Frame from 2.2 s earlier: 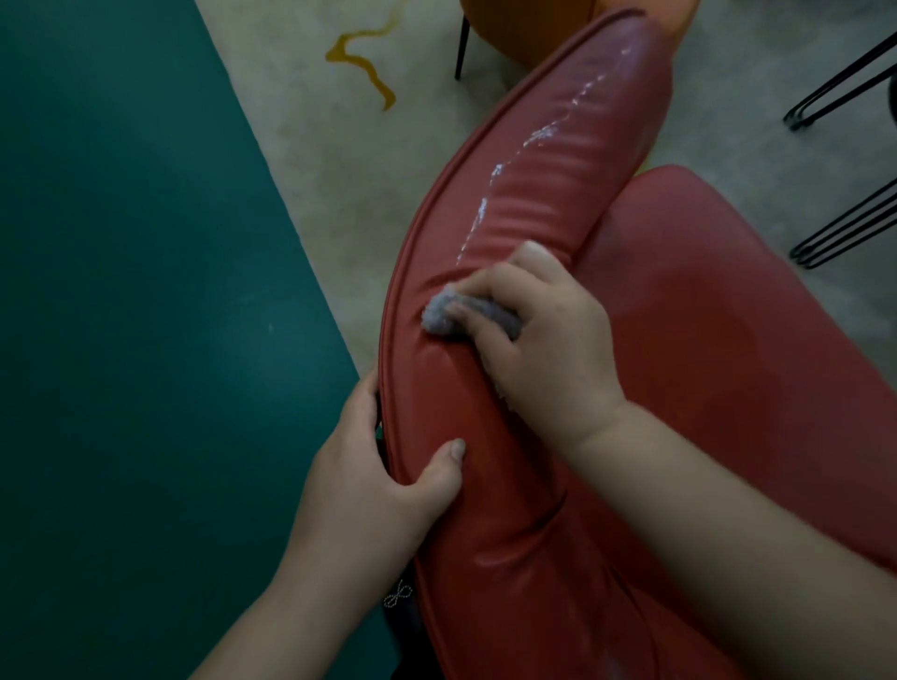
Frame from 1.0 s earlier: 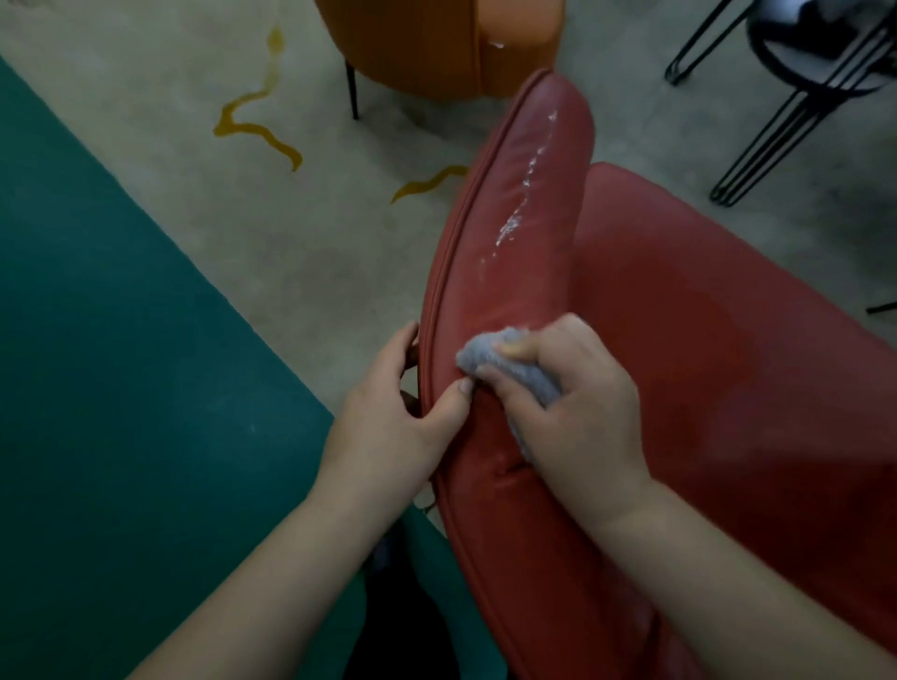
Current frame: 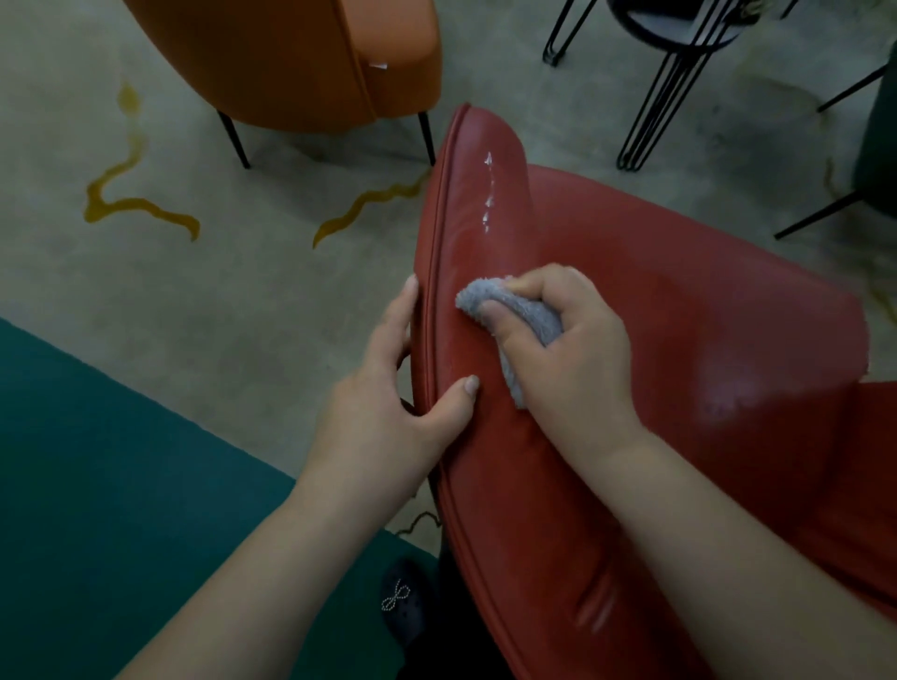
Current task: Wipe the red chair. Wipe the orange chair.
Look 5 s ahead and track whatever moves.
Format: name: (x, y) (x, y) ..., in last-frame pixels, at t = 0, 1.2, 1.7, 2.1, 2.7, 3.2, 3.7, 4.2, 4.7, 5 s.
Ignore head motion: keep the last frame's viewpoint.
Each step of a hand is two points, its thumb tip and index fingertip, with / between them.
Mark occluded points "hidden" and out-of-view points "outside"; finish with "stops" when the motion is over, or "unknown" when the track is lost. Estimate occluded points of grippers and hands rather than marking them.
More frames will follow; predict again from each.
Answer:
small gray-blue cloth: (512, 308) (518, 117) (542, 141) (540, 150) (542, 187) (623, 291) (654, 248) (342, 177) (307, 8) outside
left hand: (480, 389)/(417, 269) (502, 210)/(476, 88) (502, 168)/(489, 75) (498, 172)/(482, 81) (492, 173)/(476, 84) (488, 179)/(467, 101) (355, 245)/(361, 167) (11, 189)/(61, 100) (90, 75)/(127, 32) outside
right hand: (483, 301)/(498, 296) (500, 104)/(508, 112) (527, 133)/(534, 139) (533, 139)/(534, 148) (537, 176)/(535, 186) (615, 268)/(615, 278) (648, 207)/(642, 225) (324, 128)/(352, 159) outside outside

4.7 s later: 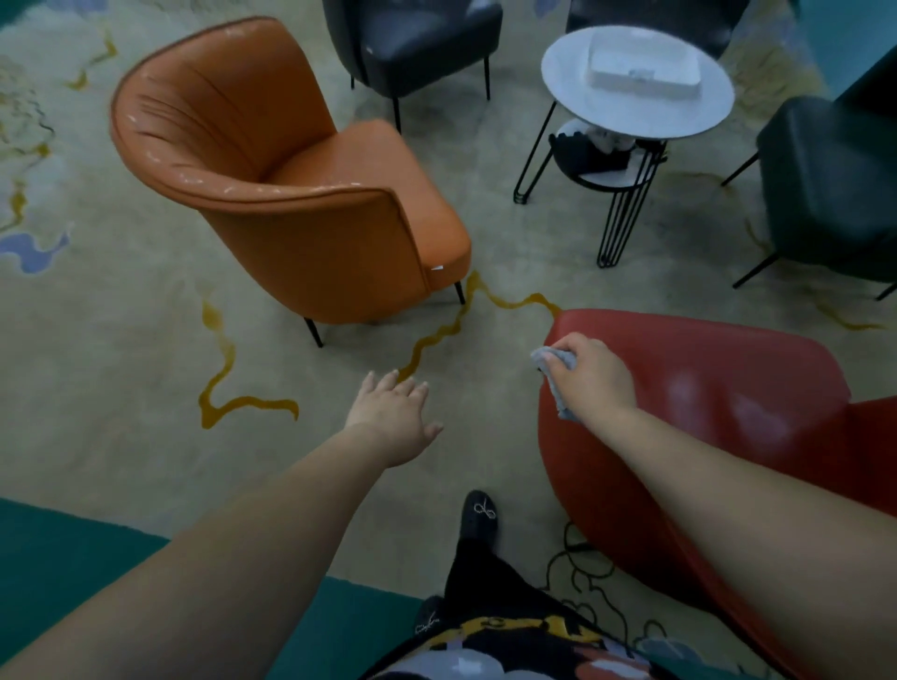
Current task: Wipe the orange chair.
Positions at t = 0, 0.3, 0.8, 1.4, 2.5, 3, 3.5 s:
small gray-blue cloth: (555, 367) (549, 303) (501, 226) (498, 162) (442, 61) (363, 76) (335, 93)
left hand: (441, 417)/(423, 376) (451, 336)/(433, 305) (436, 252)/(427, 231) (442, 180)/(439, 165) (394, 120)/(373, 115) (349, 142)/(320, 148) (362, 142)/(333, 157)
right hand: (546, 352)/(552, 355) (539, 292)/(547, 293) (507, 235)/(494, 211) (500, 164)/(493, 152) (439, 63)/(431, 59) (361, 75)/(351, 78) (333, 92)/(323, 99)

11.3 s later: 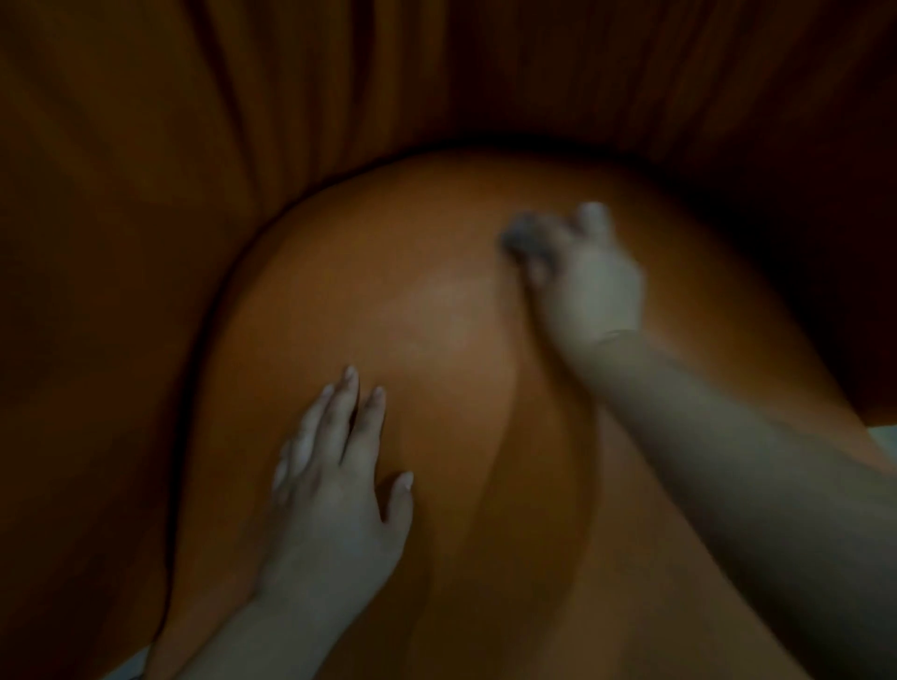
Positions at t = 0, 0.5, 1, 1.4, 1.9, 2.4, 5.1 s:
small gray-blue cloth: hidden (588, 276) (685, 341) (603, 501) hidden hidden hidden

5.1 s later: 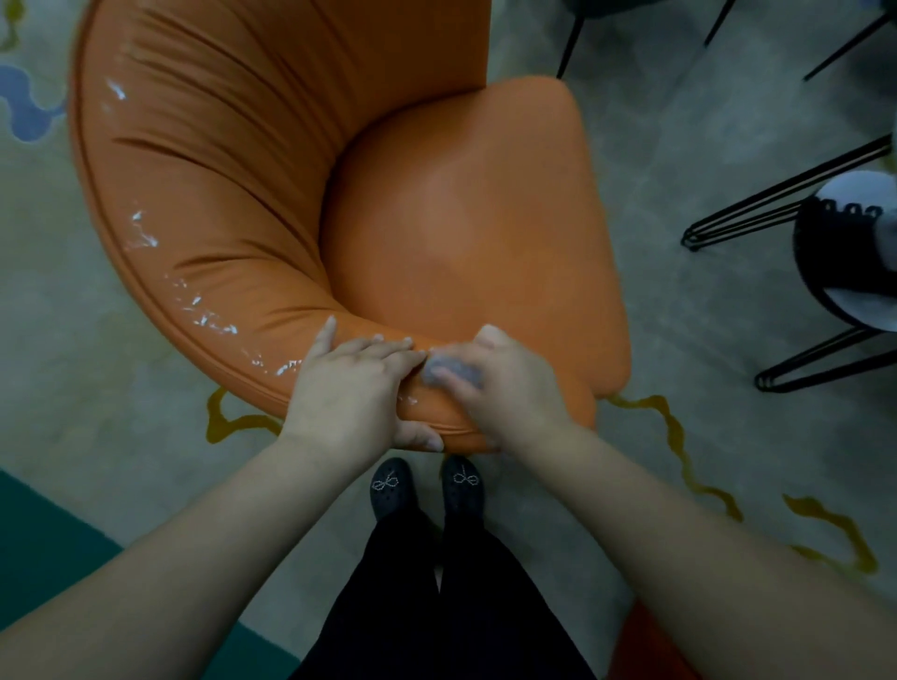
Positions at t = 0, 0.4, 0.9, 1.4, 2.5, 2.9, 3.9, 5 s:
small gray-blue cloth: (451, 370) (465, 365) (407, 318) (379, 376) (467, 350) (547, 335) (521, 336) (249, 358)
left hand: (451, 445)/(426, 344) (419, 427)/(375, 343) (339, 427)/(201, 361) (349, 419)/(199, 356) (431, 445)/(362, 362) (453, 439)/(406, 381) (464, 433)/(426, 372) (287, 414)/(155, 323)
right hand: (435, 366)/(434, 354) (440, 363)/(440, 350) (386, 306)/(374, 298) (359, 369)/(344, 333) (441, 335)/(424, 316) (518, 323)/(506, 322) (498, 327)/(488, 330) (249, 376)/(212, 337)

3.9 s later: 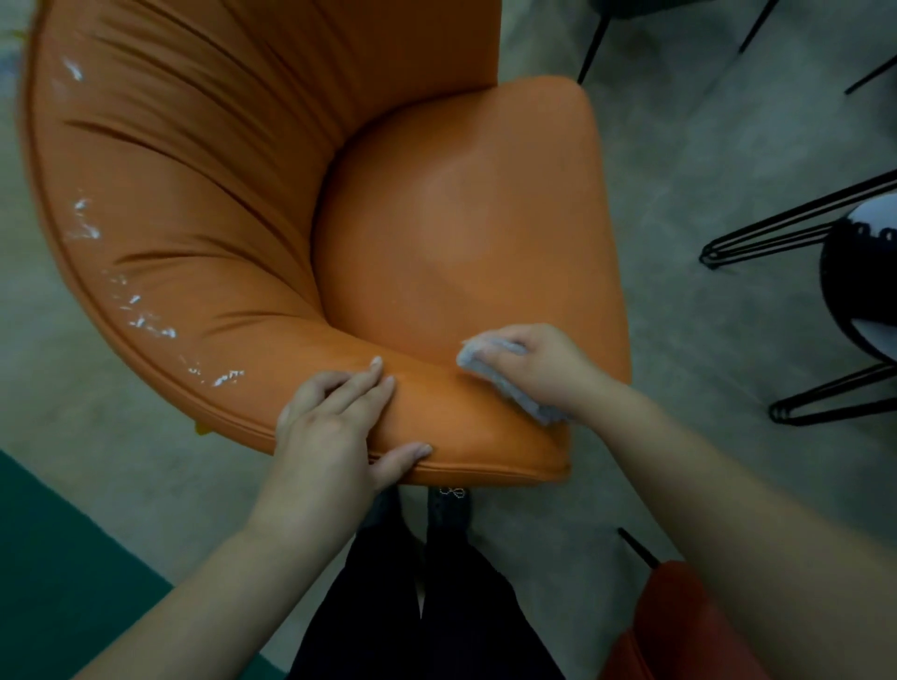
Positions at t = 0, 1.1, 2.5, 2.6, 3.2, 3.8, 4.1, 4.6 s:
small gray-blue cloth: (493, 359) (184, 368) (157, 268) (244, 248) (68, 207) (71, 169) (48, 170) (70, 146)
left hand: (420, 463)/(386, 392) (226, 429)/(92, 322) (198, 372)/(78, 284) (199, 364)/(74, 281) (165, 286)/(37, 239) (156, 274)/outside (158, 273)/(6, 217) (127, 257)/(1, 206)
right hand: (467, 348)/(459, 349) (183, 387)/(145, 342) (160, 271)/(130, 229) (231, 240)/(224, 205) (50, 214)/(36, 174) (52, 171)/(32, 144) (17, 169)/(15, 152) (49, 142)/(38, 117)

